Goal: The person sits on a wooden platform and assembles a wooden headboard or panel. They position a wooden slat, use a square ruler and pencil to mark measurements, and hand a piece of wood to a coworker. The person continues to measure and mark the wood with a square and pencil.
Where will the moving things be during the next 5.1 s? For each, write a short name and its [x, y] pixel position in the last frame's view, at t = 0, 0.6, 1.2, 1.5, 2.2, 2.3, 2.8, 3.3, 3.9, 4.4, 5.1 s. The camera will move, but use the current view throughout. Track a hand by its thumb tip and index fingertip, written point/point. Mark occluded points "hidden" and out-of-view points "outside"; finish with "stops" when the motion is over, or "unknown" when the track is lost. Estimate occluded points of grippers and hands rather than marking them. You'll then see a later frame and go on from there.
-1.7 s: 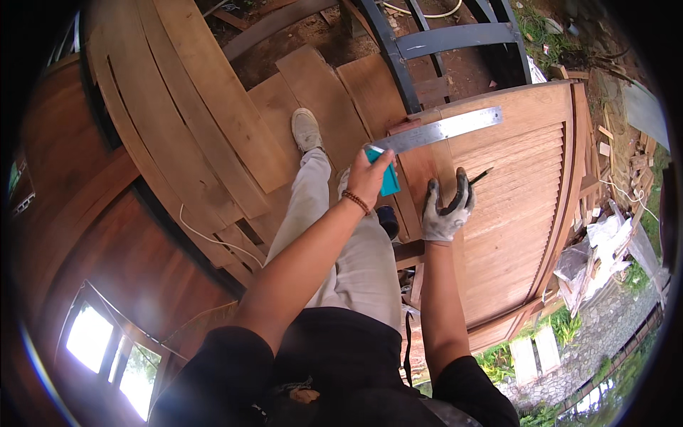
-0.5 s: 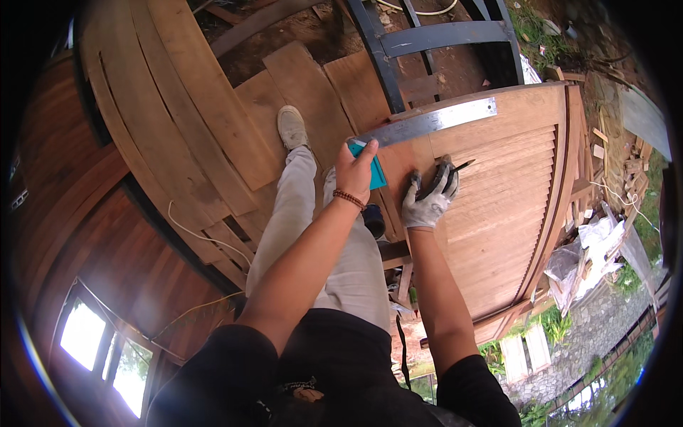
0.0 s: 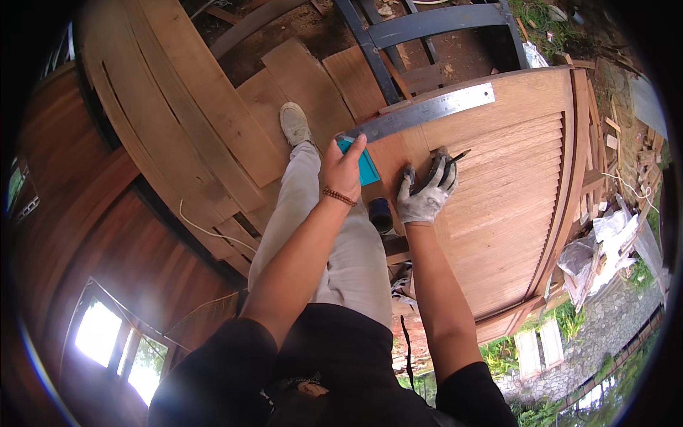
steel try square with teal handle: [406, 117] [403, 121] [409, 122] [399, 119] [425, 127] [403, 149] [403, 157] [398, 157] [394, 153] [386, 146] [384, 147]
black pencil: [458, 157] [457, 158] [458, 160] [440, 156] [441, 163] [446, 175] [444, 182] [440, 145] [410, 136] [386, 136] [377, 133]
left hand: [360, 139]/[358, 133] [362, 140]/[357, 136] [363, 140]/[358, 137] [353, 136]/[347, 133] [380, 126]/[379, 127] [355, 144]/[354, 146] [368, 144]/[362, 147] [374, 147]/[369, 148] [378, 144]/[368, 145] [381, 141]/[374, 137] [379, 142]/[372, 138]
right hand: [409, 170]/[444, 153] [407, 171]/[443, 154] [408, 173]/[444, 157] [397, 170]/[435, 155] [399, 176]/[434, 159] [406, 189]/[435, 172] [435, 212]/[433, 190] [436, 173]/[435, 149] [433, 152]/[421, 135] [408, 149]/[395, 129] [400, 149]/[383, 127]

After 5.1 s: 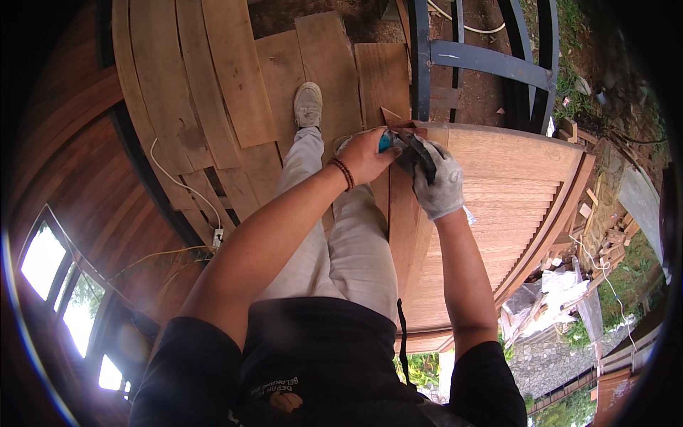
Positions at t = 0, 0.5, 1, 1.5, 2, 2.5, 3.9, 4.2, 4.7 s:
steel try square with teal handle: [401, 155] [400, 155] [409, 163] [415, 169] [396, 192] [428, 208] [555, 170] [566, 167] [563, 171]
black pencil: [406, 142] [406, 145] [419, 157] [436, 177] [447, 221] [453, 231] [581, 192] [586, 185] [585, 181]
left hand: [400, 149]/[392, 142] [401, 148]/[391, 142] [398, 148]/[386, 145] [394, 149]/[381, 148] [361, 172]/[352, 172] [434, 180]/[428, 167] [556, 173]/[554, 161] [555, 181]/[574, 172] [553, 184]/[571, 171]
right hand: [420, 164]/[414, 139] [420, 163]/[413, 140] [433, 179]/[427, 156] [442, 195]/[442, 173] [444, 242]/[453, 223] [427, 242]/[452, 233] [576, 178]/[577, 179] [583, 175]/[585, 174] [579, 170]/[584, 170]

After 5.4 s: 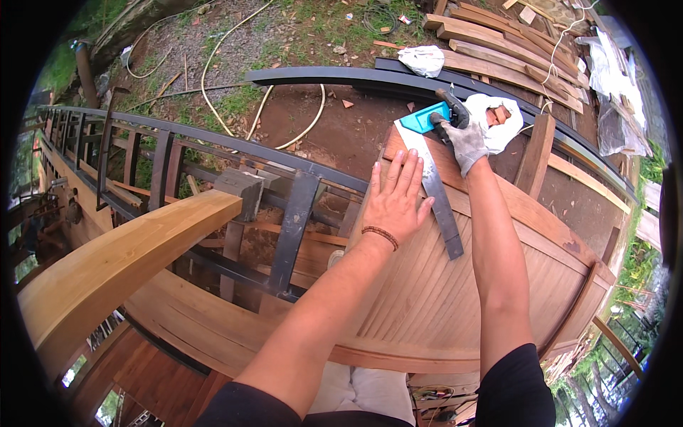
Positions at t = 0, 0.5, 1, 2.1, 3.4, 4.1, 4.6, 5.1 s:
steel try square with teal handle: [426, 163] [426, 165] [425, 167] [425, 168] [423, 119] [429, 118] [425, 119] [437, 200]
black pencil: [449, 94] [450, 93] [451, 94] [459, 110] [411, 135] [407, 131] [412, 143] [414, 150]
right hand: [432, 117]/[439, 95] [433, 120]/[438, 95] [430, 120]/[438, 95] [441, 110]/[454, 92] [416, 149]/[421, 129] [413, 145]/[414, 130] [419, 154]/[419, 137] [423, 160]/[424, 147]

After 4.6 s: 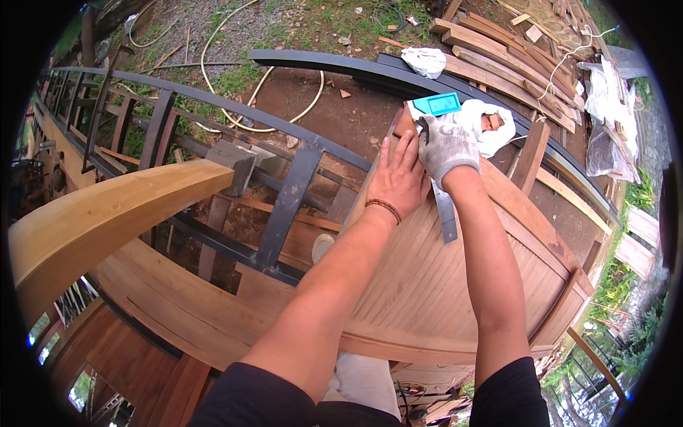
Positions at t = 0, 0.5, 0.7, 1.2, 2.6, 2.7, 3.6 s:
steel try square with teal handle: [432, 107] [437, 184] [438, 186] [437, 188] [431, 152] [435, 159] [434, 289]
black pencil: [419, 126] [421, 132] [422, 133] [423, 135] [458, 171] [476, 181] [443, 326]
left hand: [426, 180]/[424, 148] [425, 171]/[426, 140] [422, 164]/[426, 136] [416, 169]/[420, 142] [394, 143]/[412, 126] [395, 143]/[414, 126] [296, 294]/[299, 280]
right hand: [425, 136]/[426, 122] [429, 142]/[430, 131] [426, 140]/[428, 129] [428, 144]/[430, 135] [450, 184]/[454, 165] [459, 201]/[470, 178] [414, 328]/[436, 324]

